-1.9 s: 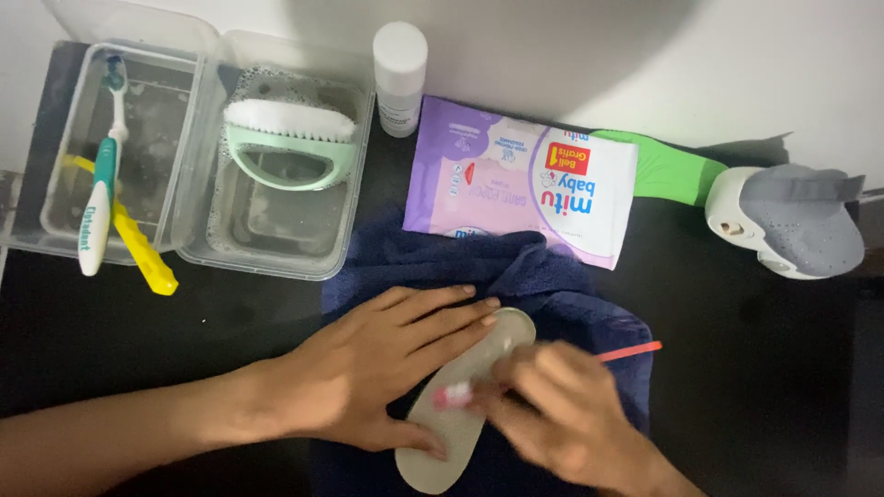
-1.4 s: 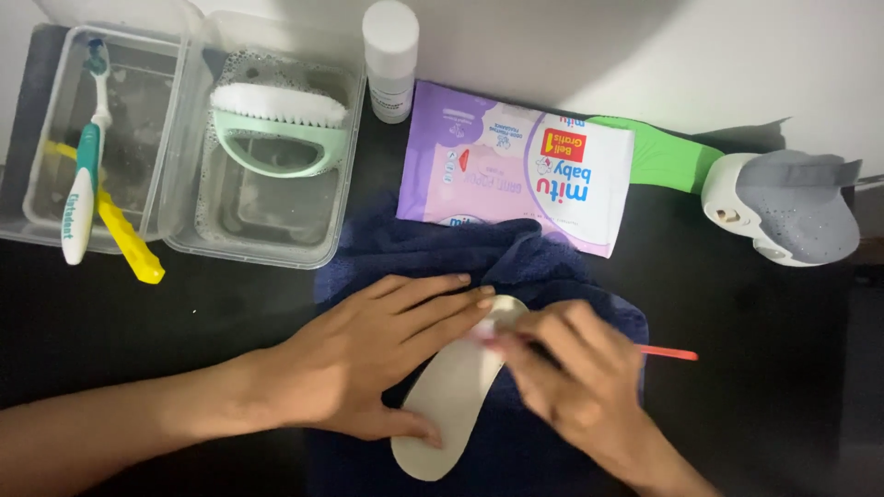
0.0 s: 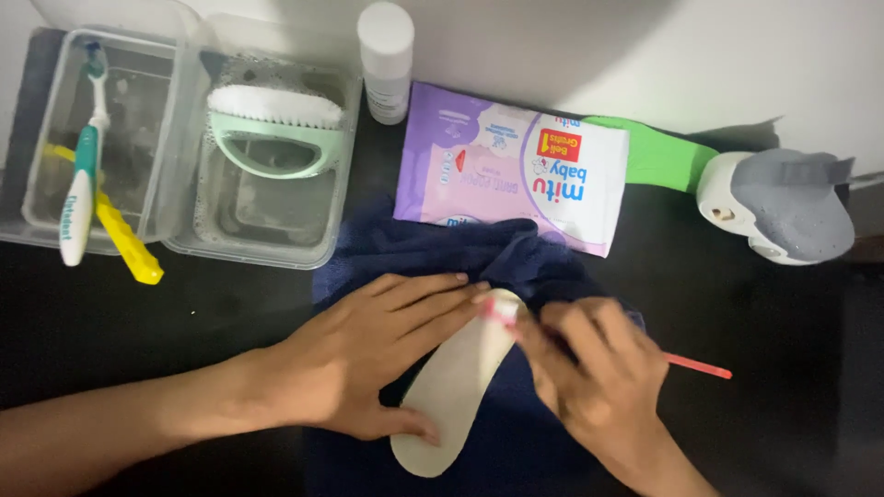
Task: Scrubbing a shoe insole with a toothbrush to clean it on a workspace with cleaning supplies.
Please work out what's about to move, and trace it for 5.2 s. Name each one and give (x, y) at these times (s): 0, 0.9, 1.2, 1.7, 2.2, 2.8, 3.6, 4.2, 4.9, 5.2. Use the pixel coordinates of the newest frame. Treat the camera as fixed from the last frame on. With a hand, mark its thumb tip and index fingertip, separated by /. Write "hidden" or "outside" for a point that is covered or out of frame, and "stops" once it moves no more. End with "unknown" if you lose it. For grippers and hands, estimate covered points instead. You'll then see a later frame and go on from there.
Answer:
pink toothbrush: (608, 341) (588, 337) (587, 346) (542, 396) (556, 375) (610, 339) (577, 354) (626, 329) (538, 401) (611, 348)
left hand: (444, 444)/(486, 302) (444, 442)/(487, 301) (446, 442)/(486, 302) (448, 435)/(485, 309) (440, 444)/(484, 310) (436, 446)/(484, 309) (416, 478)/(483, 312) stops
right hand: (517, 329)/(514, 321) (523, 324)/(511, 308) (498, 349)/(498, 341) (470, 426)/(468, 421) (487, 413)/(465, 403) (518, 361)/(513, 358) (502, 380)/(497, 381) (537, 342)/(529, 336) (465, 432)/(455, 415) (514, 354)/(524, 360)

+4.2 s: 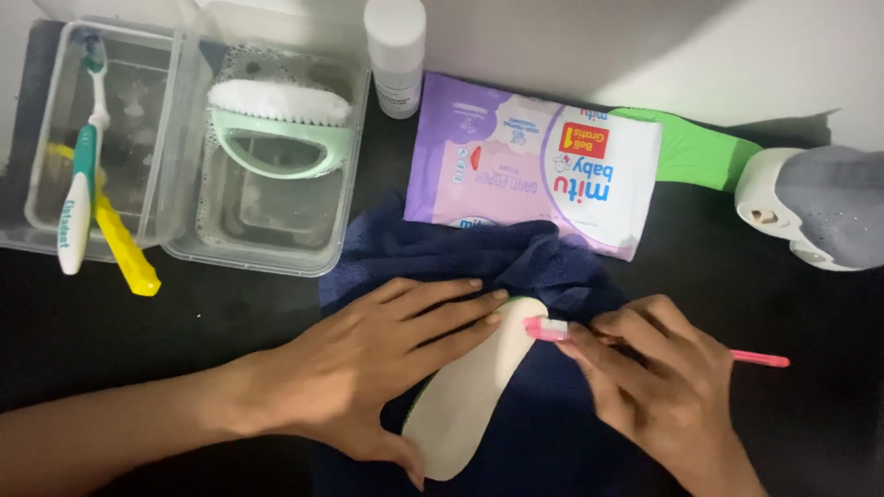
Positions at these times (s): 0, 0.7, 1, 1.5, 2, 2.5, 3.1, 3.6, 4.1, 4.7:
pink toothbrush: (656, 345) (557, 420) (639, 365) (630, 362) (597, 395) (546, 440) (607, 389) (607, 389) (551, 432) (579, 388)
right hand: (556, 355)/(548, 349) (479, 451)/(468, 432) (532, 367)/(543, 374) (526, 373)/(535, 380) (489, 419)/(516, 427) (466, 465)/(481, 459) (522, 407)/(500, 418) (513, 413)/(498, 426) (456, 442)/(513, 465) (492, 407)/(483, 408)

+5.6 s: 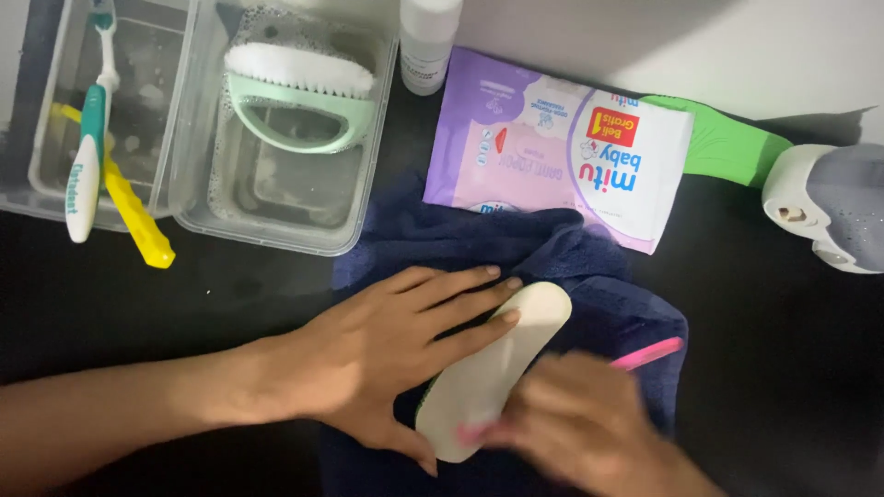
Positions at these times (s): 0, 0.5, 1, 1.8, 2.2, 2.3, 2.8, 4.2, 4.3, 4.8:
pink toothbrush: (570, 389) (618, 359) (651, 340) (663, 334) (616, 360) (662, 332) (709, 352) (678, 334) (676, 336) (634, 367)
white insole with green edge: (488, 371) (489, 375) (488, 373) (491, 373) (490, 372) (491, 373) (506, 398) (493, 415) (507, 399) (518, 334)
left hand: (435, 476)/(515, 318) (436, 478)/(516, 318) (435, 479)/(516, 316) (438, 483)/(518, 314) (436, 478)/(515, 313) (438, 484)/(516, 311) (453, 487)/(527, 354) (451, 384)/(494, 314) (462, 362)/(482, 229) (484, 429)/(480, 388)
right hand: (479, 439)/(483, 427) (513, 394)/(530, 389) (536, 365)/(565, 365) (548, 344)/(564, 347) (522, 373)/(531, 383) (555, 335)/(583, 342) (657, 359)/(652, 343) (611, 324)/(613, 334) (612, 323)/(613, 335) (547, 392)/(565, 385)

